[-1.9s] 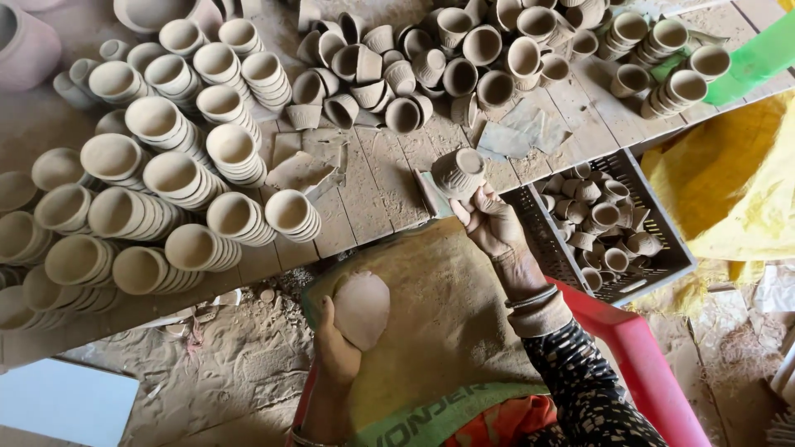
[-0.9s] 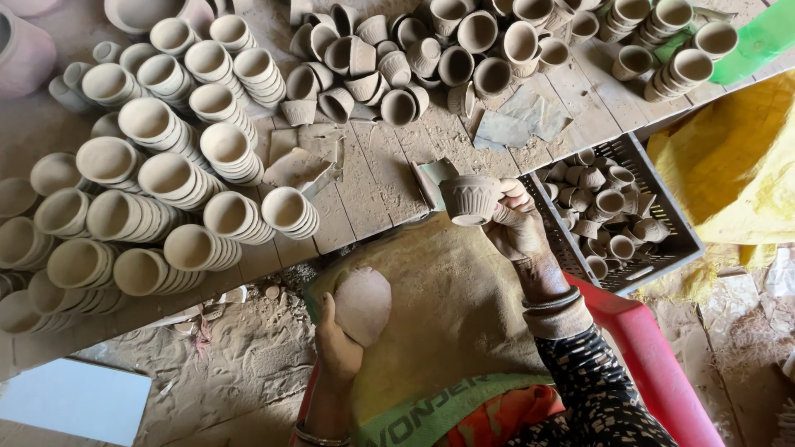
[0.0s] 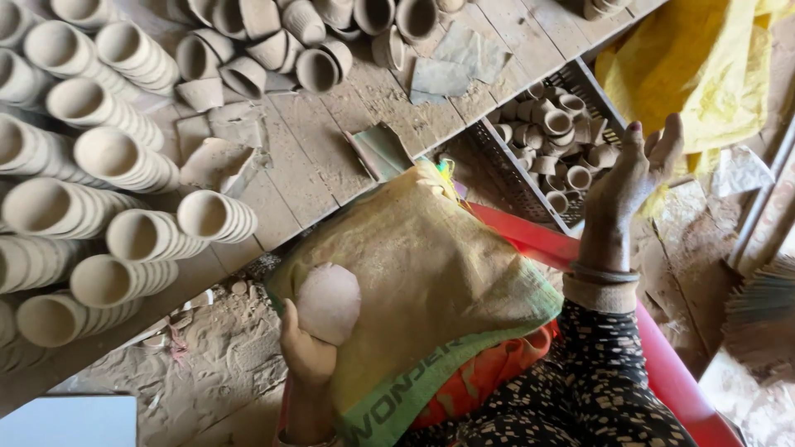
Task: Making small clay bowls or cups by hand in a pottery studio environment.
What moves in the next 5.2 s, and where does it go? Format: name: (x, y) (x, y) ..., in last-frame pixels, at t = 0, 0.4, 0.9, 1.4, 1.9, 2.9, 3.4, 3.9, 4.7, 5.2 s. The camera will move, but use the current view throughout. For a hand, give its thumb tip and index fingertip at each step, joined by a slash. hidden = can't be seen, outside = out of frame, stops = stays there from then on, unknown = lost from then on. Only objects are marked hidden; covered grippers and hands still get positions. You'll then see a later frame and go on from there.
small ribbed clay cup: (317, 70) (317, 70) (317, 70) (325, 84) (326, 94) hidden hidden hidden hidden hidden
small ribbed clay cup: (338, 57) (338, 57) (338, 57) (338, 57) (338, 57) (338, 57) (338, 57) (338, 57) (362, 142) (464, 127)
right hand: (635, 130)/(678, 114) (467, 137)/(488, 107) (345, 117)/(337, 56) (349, 100)/(357, 99) (367, 91)/(347, 88) (565, 115)/(582, 92) (547, 111)/(567, 99) (359, 124)/(368, 103) (390, 118)/(364, 123) (496, 114)/(497, 126)

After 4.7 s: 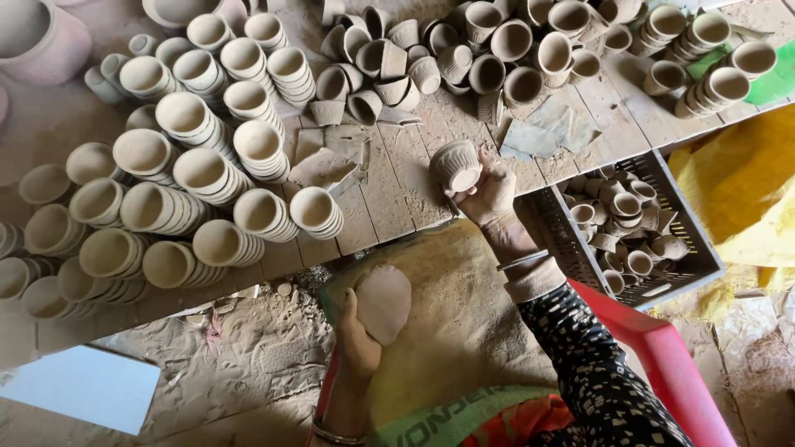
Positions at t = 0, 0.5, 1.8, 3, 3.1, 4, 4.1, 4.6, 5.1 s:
small ribbed clay cup: (456, 165) (553, 173) hidden hidden hidden hidden hidden hidden hidden
small ribbed clay cup: (489, 108) (489, 108) (489, 108) (490, 194) (492, 190) hidden hidden hidden hidden
right hand: (486, 150)/(458, 150) (584, 169)/(582, 180) (446, 141)/(461, 122) (531, 161)/(530, 192) (537, 172)/(534, 192) (507, 173)/(515, 160) (486, 174)/(491, 157) (398, 148)/(403, 115) (374, 95)/(371, 88)

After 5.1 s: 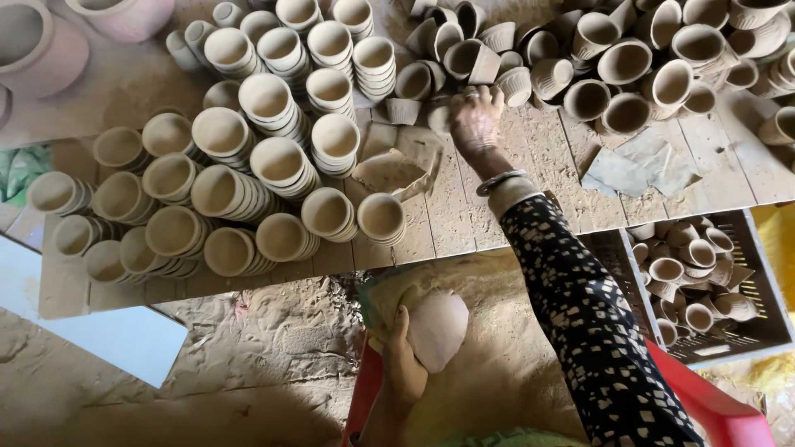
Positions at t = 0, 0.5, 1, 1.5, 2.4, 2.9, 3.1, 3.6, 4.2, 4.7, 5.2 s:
flat pinkish sanding piece: (437, 329) (432, 323) (431, 321) (433, 317) (425, 338) (420, 325) (430, 311) (454, 327) (452, 313) (452, 314) (473, 327)
small ribbed clay cup: (443, 117) (543, 192) (586, 235) (576, 276) (449, 311) (467, 304) (473, 304) (507, 318) (554, 328) (539, 328) (512, 327)
left hand: (400, 305)/(418, 292) (399, 304)/(418, 287) (400, 299)/(416, 284) (402, 296)/(423, 284) (400, 310)/(419, 282) (390, 315)/(411, 281) (416, 323)/(418, 296) (445, 316)/(458, 303) (443, 314)/(454, 290) (435, 314)/(449, 283) (469, 339)/(489, 293)
right hand: (459, 103)/(457, 96) (526, 183)/(511, 177) (597, 232)/(550, 228) (580, 249)/(537, 260) (465, 296)/(456, 281) (488, 313)/(485, 277) (494, 316)/(498, 278) (489, 353)/(509, 308) (571, 329)/(527, 320) (571, 327)/(516, 316) (516, 357)/(519, 334)

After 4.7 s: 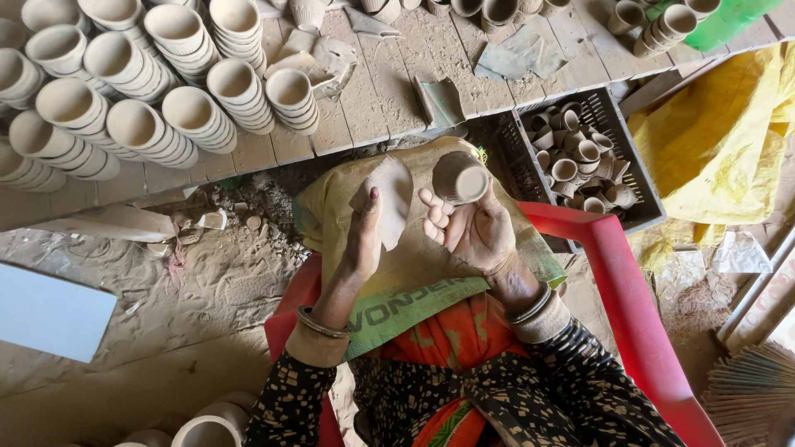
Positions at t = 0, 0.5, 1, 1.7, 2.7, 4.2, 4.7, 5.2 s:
flat pinkish sanding piece: (389, 199) (405, 195) (409, 203) (428, 230) (419, 200) (403, 237) (383, 196) (400, 200)
small ribbed clay cup: (460, 179) (440, 191) (459, 202) (450, 189) (443, 230) (429, 198) (404, 242) (436, 218)
left hand: (370, 193)/(384, 177) (400, 196)/(416, 168) (407, 218)/(405, 188) (432, 219)/(419, 184) (406, 209)/(424, 167) (381, 198)/(396, 172) (351, 176)/(372, 154) (375, 196)/(401, 163)
right hand: (487, 177)/(441, 178) (449, 221)/(449, 201) (469, 229)/(466, 203) (445, 219)/(442, 204) (454, 255)/(448, 234) (425, 213)/(426, 199) (417, 261)/(409, 248) (450, 243)/(438, 213)

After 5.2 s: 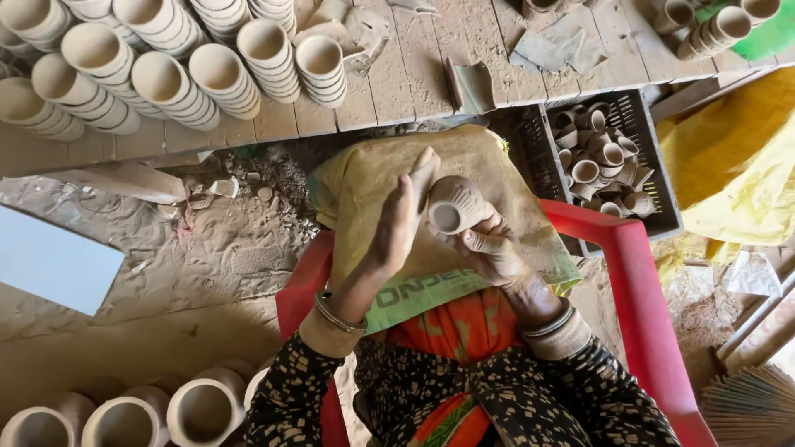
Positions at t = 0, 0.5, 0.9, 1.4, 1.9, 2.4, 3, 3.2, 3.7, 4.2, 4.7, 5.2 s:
flat pinkish sanding piece: (422, 184) (414, 194) (431, 201) (427, 189) (434, 194) (430, 186) (447, 197) (441, 194) (455, 201) (444, 204) (456, 210) (450, 199)
small ribbed clay cup: (456, 206) (467, 207) (465, 201) (458, 227) (488, 205) (485, 220) (473, 213) (487, 206) (488, 206) (492, 203) (486, 205) (465, 232)
left hand: (398, 177)/(425, 147) (461, 232)/(447, 179) (461, 230)/(439, 178) (423, 198)/(423, 157) (468, 233)/(467, 196) (471, 226)/(473, 194) (435, 208)/(454, 175) (429, 207)/(446, 167) (448, 228)/(461, 187) (491, 257)/(494, 216) (489, 264)/(498, 222) (451, 225)/(471, 232)
right hand: (468, 233)/(458, 201) (467, 230)/(462, 219) (485, 230)/(457, 225) (477, 248)/(464, 247) (501, 224)/(489, 196) (483, 232)/(479, 221) (478, 243)/(481, 224) (491, 235)/(495, 217) (494, 236)/(495, 222) (489, 233)/(494, 212) (478, 244)/(482, 227) (462, 272)/(456, 252)

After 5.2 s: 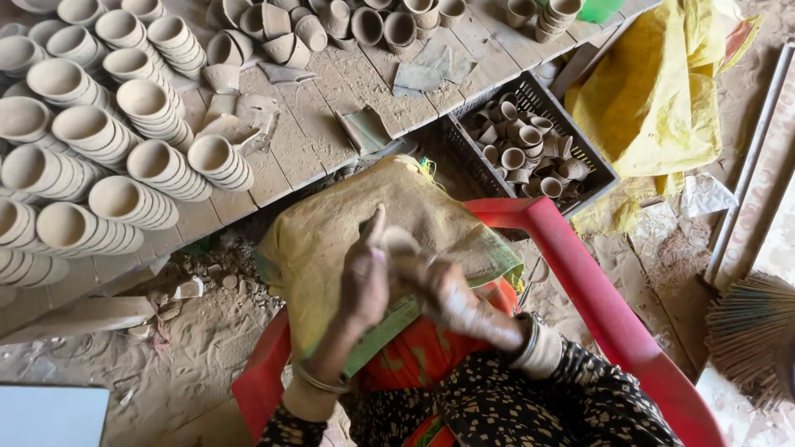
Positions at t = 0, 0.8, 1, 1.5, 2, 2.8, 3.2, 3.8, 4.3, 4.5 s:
flat pinkish sanding piece: (371, 230) (378, 247) (383, 238) (379, 248) (381, 246) (383, 248) (394, 253) (388, 252) (401, 241) (361, 255)
small ribbed clay cup: (400, 252) (380, 289) (411, 236) (394, 271) (403, 245) (387, 284) (391, 285) (397, 290) (388, 274) (417, 225)
left hand: (379, 253)/(405, 249) (345, 253)/(368, 221) (419, 282)/(402, 235) (368, 272)/(371, 232) (395, 283)/(375, 234) (349, 258)/(397, 241) (360, 260)/(397, 237) (364, 267)/(412, 263) (365, 258)/(393, 243) (329, 254)/(353, 231)
right hand: (413, 288)/(399, 274) (397, 306)/(378, 281) (409, 273)/(398, 256) (402, 298)/(388, 269) (408, 287)/(392, 268) (398, 294)/(384, 293) (411, 299)/(393, 282) (406, 286)/(393, 272) (407, 287)/(396, 281) (429, 250)/(430, 234)

